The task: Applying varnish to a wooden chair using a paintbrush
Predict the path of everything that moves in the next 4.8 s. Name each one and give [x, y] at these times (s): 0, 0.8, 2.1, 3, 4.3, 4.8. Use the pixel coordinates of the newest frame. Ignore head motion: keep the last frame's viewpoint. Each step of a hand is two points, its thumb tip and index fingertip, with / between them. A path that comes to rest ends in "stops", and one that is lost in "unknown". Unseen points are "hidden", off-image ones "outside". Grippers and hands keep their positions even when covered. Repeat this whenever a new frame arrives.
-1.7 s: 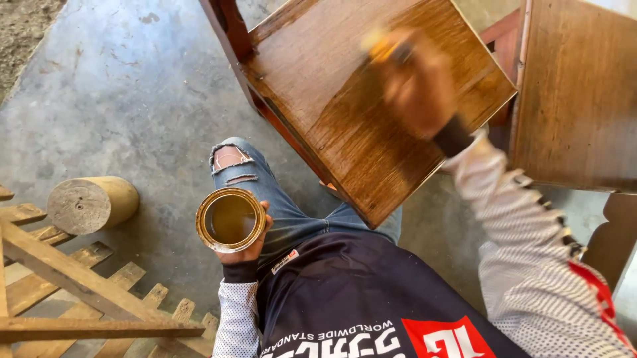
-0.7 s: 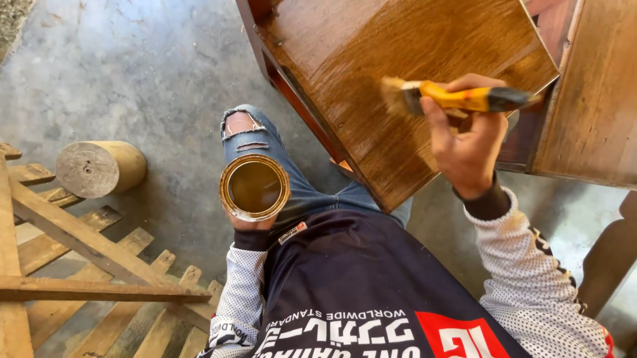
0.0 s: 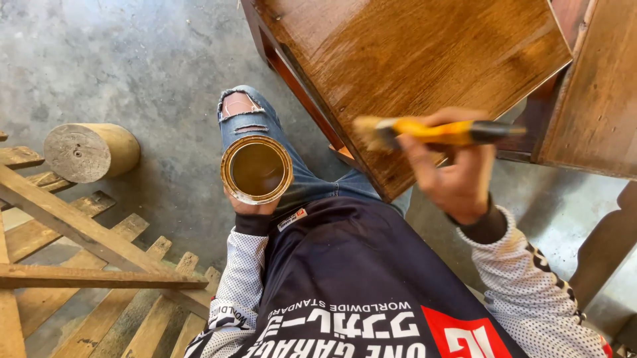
paintbrush with yellow and black handle: [433, 132] [410, 28] hidden [577, 68] [497, 6] [483, 6]
left hand: [212, 197]/[238, 176] [191, 200]/[219, 175] [232, 170]/[264, 150] [236, 165]/[267, 146] [231, 165]/[268, 150] [219, 168]/[251, 153]
right hand: [414, 128]/[444, 108] [379, 48]/[401, 24] [529, 65]/[557, 54] [551, 74]/[569, 71] [514, 3]/[538, 2] unknown

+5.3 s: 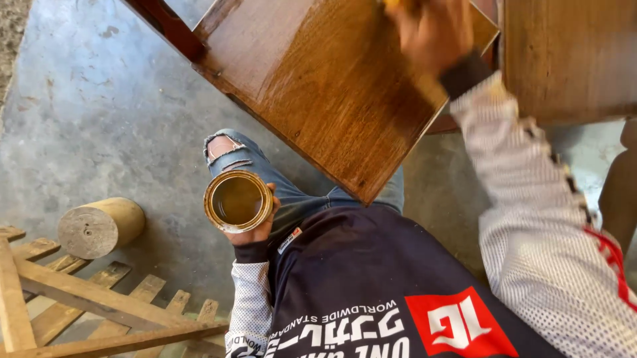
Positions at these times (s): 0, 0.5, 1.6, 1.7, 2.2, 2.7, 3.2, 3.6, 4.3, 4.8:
open varnish can: [238, 202] [235, 194] [238, 196] [238, 195] [230, 204] [223, 202] [221, 187] [260, 179] [265, 177] [271, 176]
paintbrush with yellow and black handle: [394, 5] [449, 131] [378, 223] [379, 211] [359, 132] outside outside [323, 118] [322, 158] [243, 167]
left hand: [214, 204]/[238, 182] [213, 201]/[238, 180] [218, 196]/[244, 172] [218, 196]/[244, 172] [209, 211]/[232, 184] [204, 212]/[225, 181] [203, 202]/[219, 178] [221, 182]/[239, 163] [223, 181]/[241, 159] [225, 173]/[244, 150]
right hand: [392, 3]/[401, 1] [424, 133]/[440, 129] [378, 226]/[374, 209] [378, 215]/[376, 197] [358, 141]/[360, 126] [395, 1]/outside outside [308, 128]/[310, 111] [313, 179]/[308, 157] [236, 174]/[242, 167]

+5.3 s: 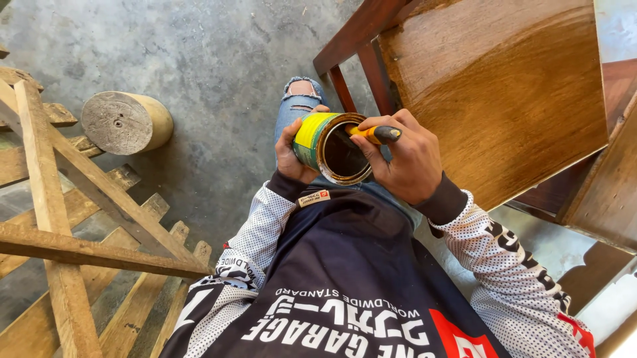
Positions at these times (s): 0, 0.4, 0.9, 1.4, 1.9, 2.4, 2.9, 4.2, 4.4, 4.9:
open varnish can: [336, 147] [333, 145] [315, 126] [307, 118] [286, 134] [284, 133] [279, 132] [270, 133] [277, 127] [282, 128]
paintbrush with yellow and black handle: [366, 133] [392, 132] [425, 123] outside [539, 6] [464, 52] [561, 12] [616, 25] [517, 80] [550, 44]
left hand: [296, 120]/[323, 107] [294, 120]/[321, 107] [279, 115]/[303, 107] [284, 97]/[309, 91] [276, 93]/[301, 86] [276, 98]/[301, 90] [241, 120]/[266, 108] [249, 123]/[279, 108] [257, 122]/[290, 107] [264, 118]/[293, 102]
right hand: [356, 134]/[366, 136] [379, 136]/[378, 133] [460, 114]/[436, 120] outside [523, 17]/outside [467, 54]/[480, 34] [538, 25]/[573, 4] [595, 25]/[614, 23] [500, 85]/[523, 67] [537, 53]/[557, 47]

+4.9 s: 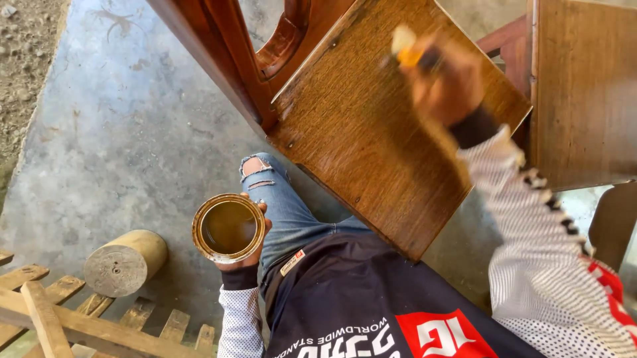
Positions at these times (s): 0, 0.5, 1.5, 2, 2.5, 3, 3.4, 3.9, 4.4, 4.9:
paintbrush with yellow and black handle: [412, 52] [412, 56] [325, 90] [319, 73] [342, 20] [358, 128] [372, 110] [433, 18] [404, 12] [377, 25]
left hand: [207, 229]/[227, 200] [191, 251]/[208, 225] [179, 271]/[193, 244] [177, 269]/[192, 241] [178, 274]/[194, 245] [190, 268]/[206, 240] [191, 269]/[208, 241] [184, 267]/[203, 237] [200, 255]/[220, 224] [200, 242]/[222, 212]
right hand: [407, 61]/[417, 53] [387, 62]/[400, 61] [307, 105]/[315, 86] [307, 80]/[315, 62] [338, 35]/[346, 36] [342, 119]/[359, 113] [354, 113]/[366, 108] [420, 27]/[421, 17] [398, 15]/outside [365, 35]/[373, 28]

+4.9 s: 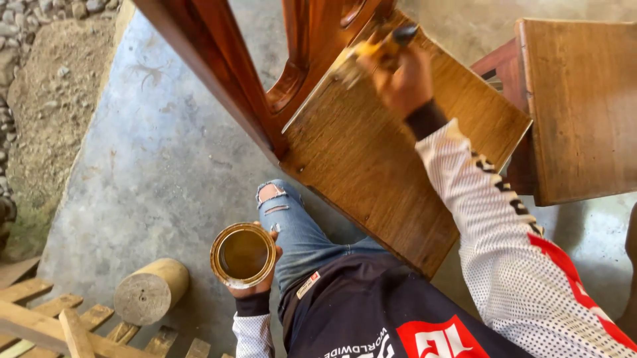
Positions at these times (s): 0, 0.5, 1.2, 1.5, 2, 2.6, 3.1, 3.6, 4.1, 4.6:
open varnish can: [243, 255] [245, 244] [254, 244] [257, 239] [256, 243] [254, 244] [250, 248] [252, 253] [247, 241] [275, 261]
paintbrush with yellow and black handle: [372, 51] [410, 38] [424, 85] [454, 72] [454, 38] [384, 131] [466, 58] [499, 58] [422, 277] [518, 212]
left hand: [219, 258]/[240, 229] [217, 249]/[246, 221] [231, 242]/[260, 213] [231, 240]/[257, 216] [232, 241]/[264, 213] [231, 245]/[264, 217] [234, 245]/[266, 216] [236, 252]/[269, 222] [233, 241]/[263, 214] [255, 253]/[274, 215]
right hand: [363, 60]/[369, 54] [402, 42]/[404, 35] [418, 94]/[426, 84] [443, 69]/[446, 64] [447, 41]/[457, 28] [379, 147]/[392, 137] [453, 58]/[458, 58] [503, 62]/[502, 54] [415, 295]/[421, 282] [533, 212]/[514, 204]

